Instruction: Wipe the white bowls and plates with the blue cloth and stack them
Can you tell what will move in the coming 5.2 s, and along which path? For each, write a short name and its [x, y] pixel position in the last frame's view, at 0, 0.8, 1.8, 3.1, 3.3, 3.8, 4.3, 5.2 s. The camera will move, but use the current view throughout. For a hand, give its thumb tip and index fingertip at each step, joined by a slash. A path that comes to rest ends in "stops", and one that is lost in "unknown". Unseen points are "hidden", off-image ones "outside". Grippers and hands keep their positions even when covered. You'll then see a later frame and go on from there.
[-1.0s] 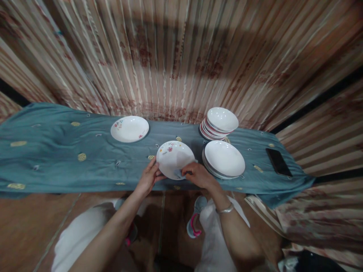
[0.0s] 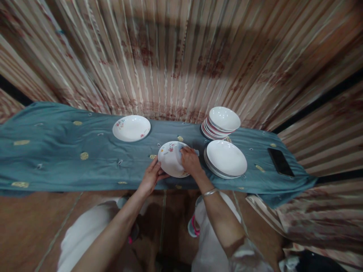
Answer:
light blue cloth: [184, 154] [167, 149] [162, 167] [188, 169] [188, 160] [186, 151] [176, 148] [158, 156]
right hand: [183, 155]/[180, 153] [167, 157]/[161, 149] [166, 171]/[162, 172] [195, 170]/[190, 173] [194, 165]/[188, 168] [188, 155]/[183, 155] [178, 153]/[172, 145] [165, 161]/[155, 157]

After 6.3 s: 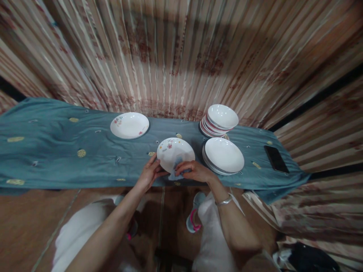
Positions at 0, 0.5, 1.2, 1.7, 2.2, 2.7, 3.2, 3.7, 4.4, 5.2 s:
light blue cloth: [176, 171] [186, 164] [185, 149] [178, 144] [168, 143] [162, 154] [173, 164] [183, 159] [165, 153] [173, 168]
right hand: [184, 177]/[176, 178] [195, 167]/[187, 167] [188, 152]/[183, 151] [181, 149]/[175, 144] [169, 153]/[165, 145] [165, 161]/[158, 159] [176, 169]/[171, 171] [186, 161]/[183, 162] [170, 157]/[164, 155] [179, 175]/[171, 172]

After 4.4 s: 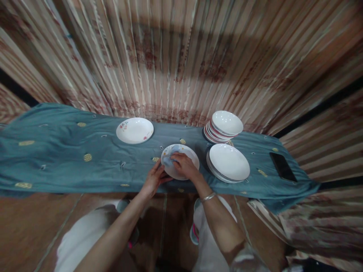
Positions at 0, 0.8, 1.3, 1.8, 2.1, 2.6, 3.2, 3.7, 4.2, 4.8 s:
white plate with floral pattern: [180, 162] [180, 161] [183, 164] [178, 165] [169, 157] [166, 164] [166, 165] [165, 166] [170, 165] [170, 163]
light blue cloth: [170, 159] [178, 174] [180, 174] [199, 149] [200, 145] [192, 142] [171, 146] [151, 148] [158, 147] [176, 145]
left hand: [166, 165]/[163, 158] [168, 164]/[165, 158] [173, 178]/[174, 168] [177, 174]/[174, 170] [165, 159]/[161, 158] [156, 158]/[156, 156] [149, 159]/[155, 156] [152, 156]/[154, 156] [158, 155]/[159, 156] [155, 154]/[155, 153]
right hand: [174, 163]/[168, 160] [183, 182]/[176, 179] [186, 180]/[181, 181] [202, 153]/[198, 152] [206, 148]/[201, 148] [194, 144]/[192, 143] [173, 148]/[170, 148] [153, 146]/[152, 153] [162, 144]/[158, 147] [180, 147]/[176, 146]

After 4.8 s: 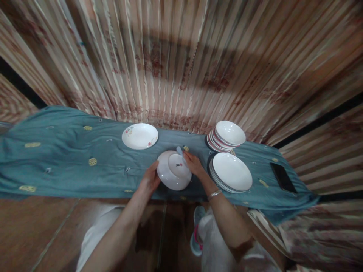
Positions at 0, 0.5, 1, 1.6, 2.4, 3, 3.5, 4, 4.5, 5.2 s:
light blue cloth: [180, 152] [185, 165] [183, 176] [172, 180] [157, 161] [153, 164] [165, 149] [180, 153] [184, 168] [169, 174]
left hand: [160, 160]/[161, 159] [155, 162]/[158, 158] [150, 163]/[159, 160] [150, 163]/[159, 159] [151, 162]/[160, 161] [149, 159]/[160, 156] stops
right hand: [184, 154]/[180, 153] [183, 176]/[184, 164] [177, 196]/[181, 177] [170, 200]/[163, 188] [156, 177]/[151, 176] [153, 158]/[152, 163] [171, 148]/[165, 148] [185, 157]/[180, 153] [182, 178]/[186, 167] [166, 190]/[162, 177]

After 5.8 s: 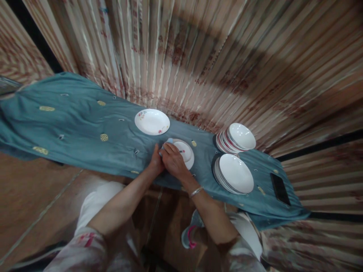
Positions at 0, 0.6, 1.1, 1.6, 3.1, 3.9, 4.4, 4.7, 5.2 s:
light blue cloth: [167, 145] [163, 141] [181, 139] [190, 148] [170, 164] [163, 143] [181, 139] [189, 143] [192, 157]
right hand: [162, 154]/[158, 153] [167, 140]/[166, 143] [184, 142]/[181, 144] [191, 152]/[189, 148] [170, 168]/[164, 163] [168, 141]/[164, 142] [185, 140]/[181, 138] [193, 147]/[189, 143] [195, 161]/[191, 154]

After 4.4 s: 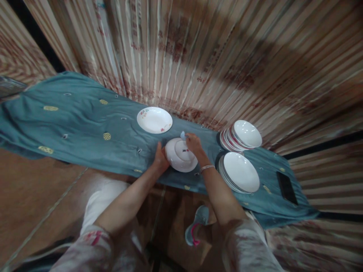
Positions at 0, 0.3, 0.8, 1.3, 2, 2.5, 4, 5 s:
light blue cloth: [183, 137] [192, 141] [195, 156] [182, 155] [178, 147] [184, 145] [172, 157] [182, 142]
right hand: [188, 138]/[184, 136] [196, 145]/[191, 141] [198, 159]/[194, 153] [187, 163]/[182, 155] [183, 149]/[178, 143] [188, 150]/[184, 144] [178, 161]/[172, 152] [186, 143]/[184, 142]

